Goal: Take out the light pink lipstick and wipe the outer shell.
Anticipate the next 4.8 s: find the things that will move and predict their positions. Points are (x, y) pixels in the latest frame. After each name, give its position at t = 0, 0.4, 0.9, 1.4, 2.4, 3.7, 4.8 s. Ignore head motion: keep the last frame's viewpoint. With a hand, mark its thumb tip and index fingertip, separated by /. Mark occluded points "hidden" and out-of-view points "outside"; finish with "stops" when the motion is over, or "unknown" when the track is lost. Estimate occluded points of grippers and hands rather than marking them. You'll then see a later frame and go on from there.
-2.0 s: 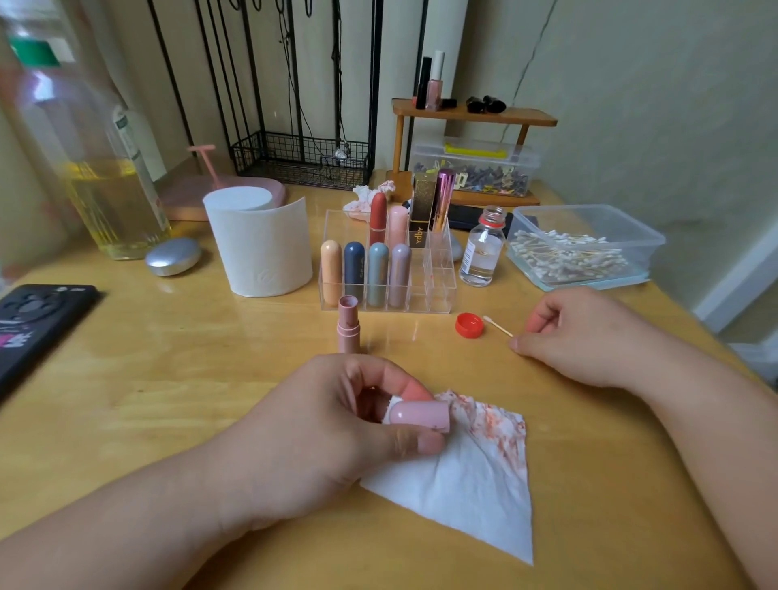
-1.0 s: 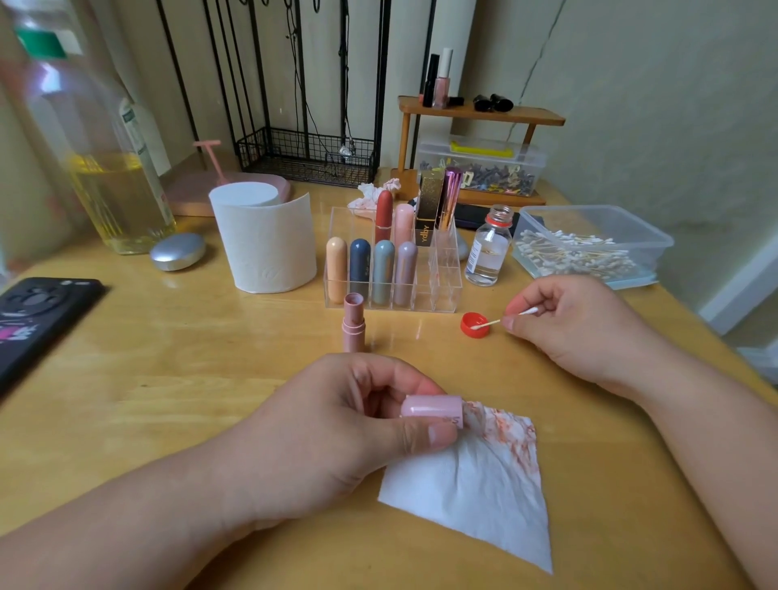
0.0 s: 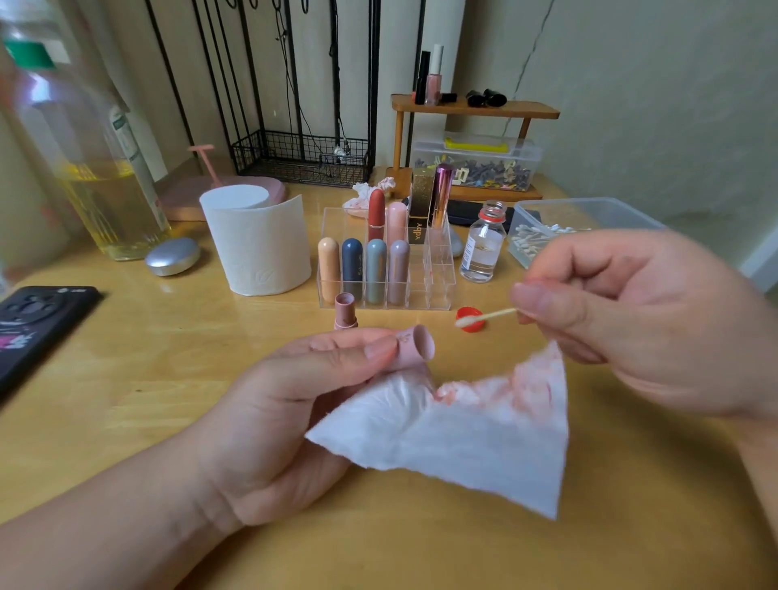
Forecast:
light pink lipstick cap: (408, 348) (406, 356) (406, 363) (407, 366) (409, 369) (412, 375) (400, 362)
stained white tissue sheet: (456, 432) (426, 405) (482, 436) (478, 439) (473, 447) (467, 455) (454, 450)
cotton swab: (504, 313) (470, 339) (470, 367) (466, 380) (454, 385) (451, 380) (454, 399)
left hand: (383, 347)/(409, 347) (398, 367)/(413, 353) (406, 382)/(428, 355) (408, 382)/(429, 360) (410, 386)/(435, 367) (423, 391)/(437, 371) (404, 378)/(428, 364)
right hand: (518, 282)/(522, 316) (466, 335)/(490, 346) (482, 375)/(491, 389) (480, 385)/(496, 401) (455, 379)/(493, 412) (455, 379)/(473, 407) (451, 402)/(475, 423)

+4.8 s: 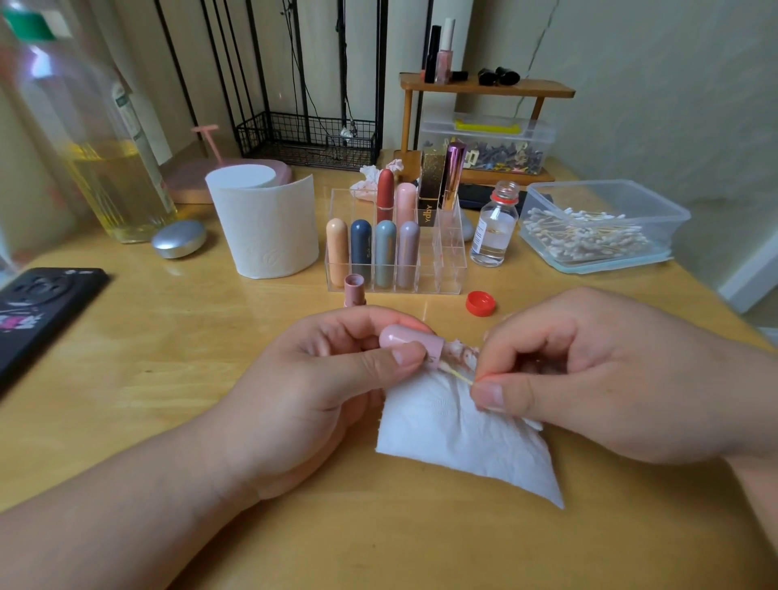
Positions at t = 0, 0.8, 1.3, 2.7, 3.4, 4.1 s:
light pink lipstick cap: (412, 343) (423, 371) (425, 375) (408, 319) (419, 338) (435, 332)
stained white tissue sheet: (468, 432) (468, 455) (477, 463) (500, 340) (506, 391) (497, 364)
cotton swab: (468, 381) (497, 312) (509, 322) hidden hidden hidden
left hand: (417, 358)/(440, 346) (431, 387)/(452, 370) (427, 394)/(455, 370) (401, 283)/(438, 345) (437, 349)/(435, 348) (437, 328)/(451, 383)
right hand: (466, 384)/(490, 404) (487, 319)/(516, 328) (487, 303)/(523, 313) (456, 323)/(445, 292) (463, 360)/(481, 320) (470, 352)/(501, 324)

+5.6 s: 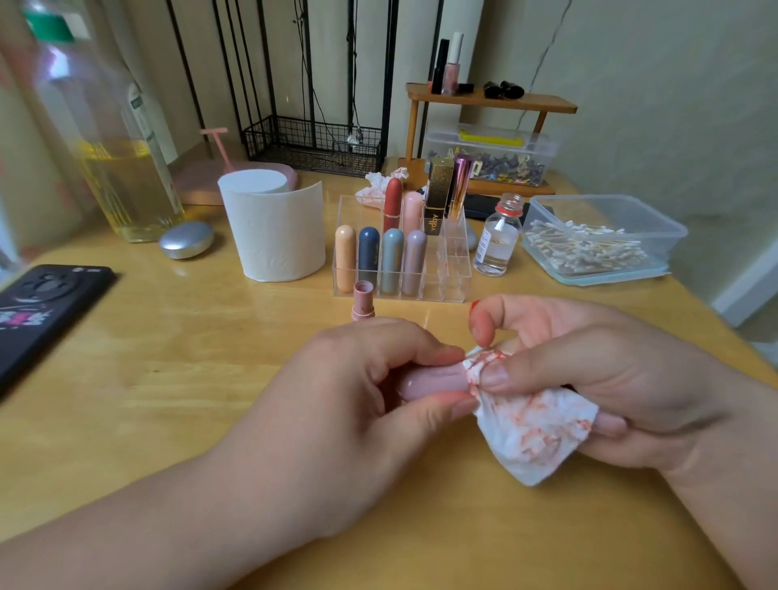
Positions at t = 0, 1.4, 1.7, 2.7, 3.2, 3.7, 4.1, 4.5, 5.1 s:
light pink lipstick cap: (434, 382) (420, 417) (420, 417) hidden hidden hidden hidden hidden hidden
light pink lipstick tube: (363, 303) (363, 311) (356, 291) (463, 326) (471, 322) (478, 333) (471, 321) stops
stained white tissue sheet: (530, 420) (506, 339) (486, 315) (443, 302) (444, 296) (443, 302) (445, 296) (441, 286) (444, 284)
left hand: (477, 405)/(465, 381) (388, 333)/(353, 295) (385, 308)/(373, 319) (493, 386)/(485, 400) (468, 369)/(490, 393) (473, 351)/(481, 405) (492, 380)/(480, 397) (486, 391)/(468, 379) (482, 377)/(448, 372)
right hand: (486, 389)/(477, 338) (499, 295)/(491, 291) (487, 287)/(499, 282) (478, 323)/(446, 346) (485, 319)/(458, 348) (486, 324)/(454, 355) (478, 319)/(456, 353) (481, 304)/(471, 325) (485, 307)/(476, 325)

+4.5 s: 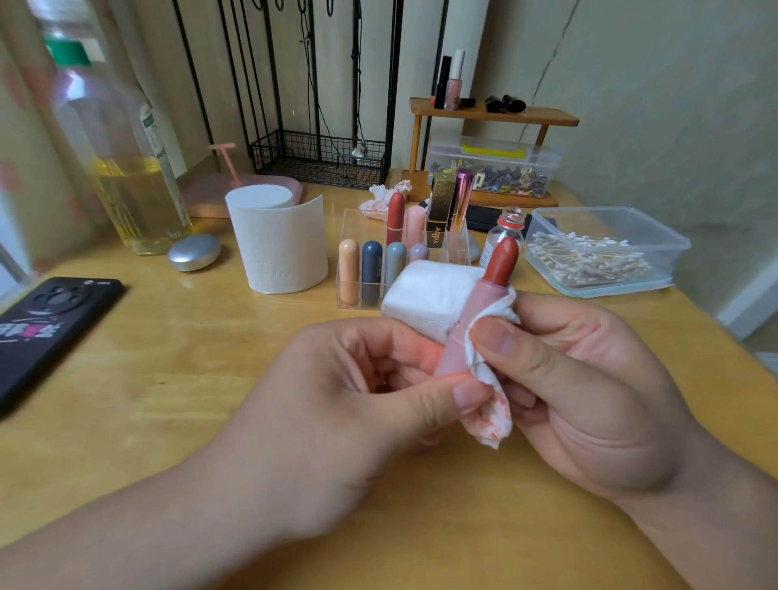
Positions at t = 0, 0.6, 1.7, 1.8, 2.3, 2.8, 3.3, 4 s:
light pink lipstick tube: (469, 333) (469, 336) (494, 331) (490, 333) (495, 344) (467, 344) (480, 337) (492, 346)
stained white tissue sheet: (440, 304) (443, 302) (464, 294) (463, 297) (466, 307) (425, 306) (427, 325) (446, 338)
left hand: (486, 408)/(468, 394) (481, 394)/(448, 388) (457, 356)/(476, 390) (481, 391)/(478, 394) (481, 369)/(497, 432) (507, 425)/(482, 406) (494, 383)/(511, 384) (500, 408)/(527, 396)
right hand: (480, 322)/(469, 343) (484, 324)/(474, 343) (521, 336)/(501, 328) (523, 339)/(505, 337) (517, 337)/(478, 359) (473, 316)/(406, 338) (498, 301)/(431, 320) (503, 317)/(425, 309)

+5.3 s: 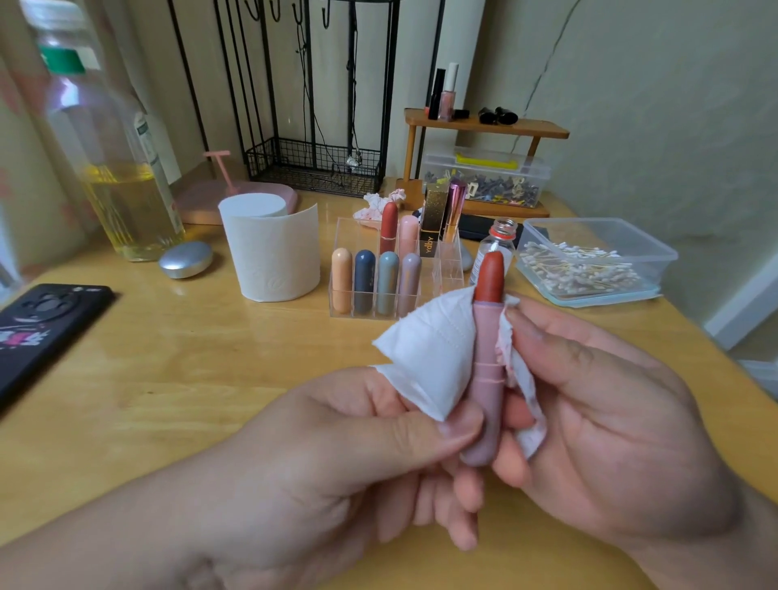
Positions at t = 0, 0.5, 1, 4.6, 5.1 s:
light pink lipstick tube: (487, 365) (475, 360) (463, 361) (415, 314) (352, 292)
stained white tissue sheet: hidden hidden (403, 348) (500, 296) (491, 477)
left hand: (491, 450)/(436, 435) (478, 453)/(430, 425) (511, 453)/(503, 384) (383, 285)/(418, 331) (341, 288)/(384, 286)

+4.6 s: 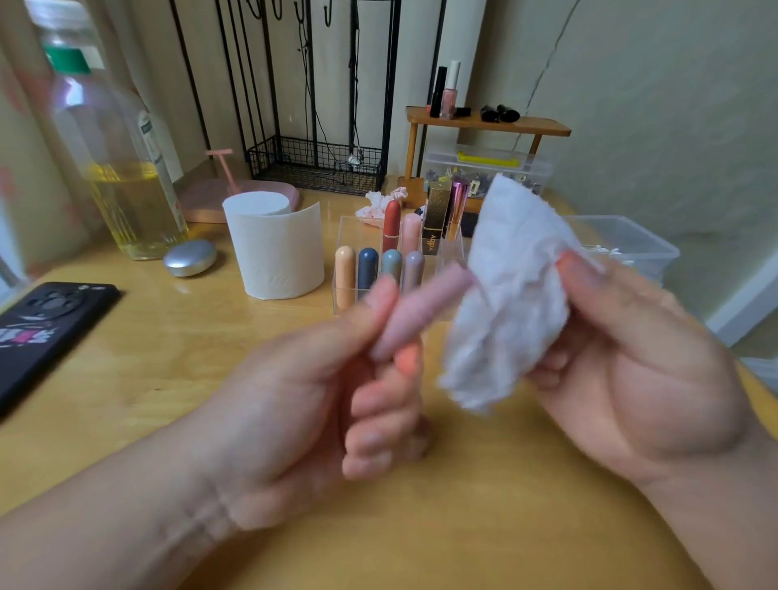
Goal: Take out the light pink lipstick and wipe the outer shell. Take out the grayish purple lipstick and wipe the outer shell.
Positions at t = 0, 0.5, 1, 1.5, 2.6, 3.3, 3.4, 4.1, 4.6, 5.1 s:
light pink lipstick cap: hidden (417, 437) (417, 428) (462, 334) (452, 347) (496, 256) (494, 253) (450, 276) stops
light pink lipstick tube: (419, 311) (353, 290) (378, 318) (374, 321) (408, 373) (472, 280) (471, 277) (442, 296) stops
stained white tissue sheet: (508, 292) (496, 471) stops
grayish purple lipstick: (412, 271) (412, 271) (412, 271) (412, 271) (412, 271) (412, 271) (412, 271) (412, 271) (412, 271) (413, 240)
left hand: (389, 282)/(422, 328) (345, 286)/(388, 283) (382, 327)/(393, 328) (384, 346)/(386, 324) (439, 379)/(428, 376) (419, 366)/(422, 349) (424, 373)/(426, 357) (425, 371)/(427, 372) (407, 350)/(408, 357) (402, 351)/(403, 360)
right hand: (551, 281)/(533, 293) (457, 455)/(481, 427) (401, 450)/(397, 427) (473, 333)/(452, 333) (419, 340)/(445, 357) (481, 272)/(491, 235) (482, 275)/(485, 236) (436, 305)/(430, 263) (414, 276)/(427, 257) (419, 217)/(424, 171)

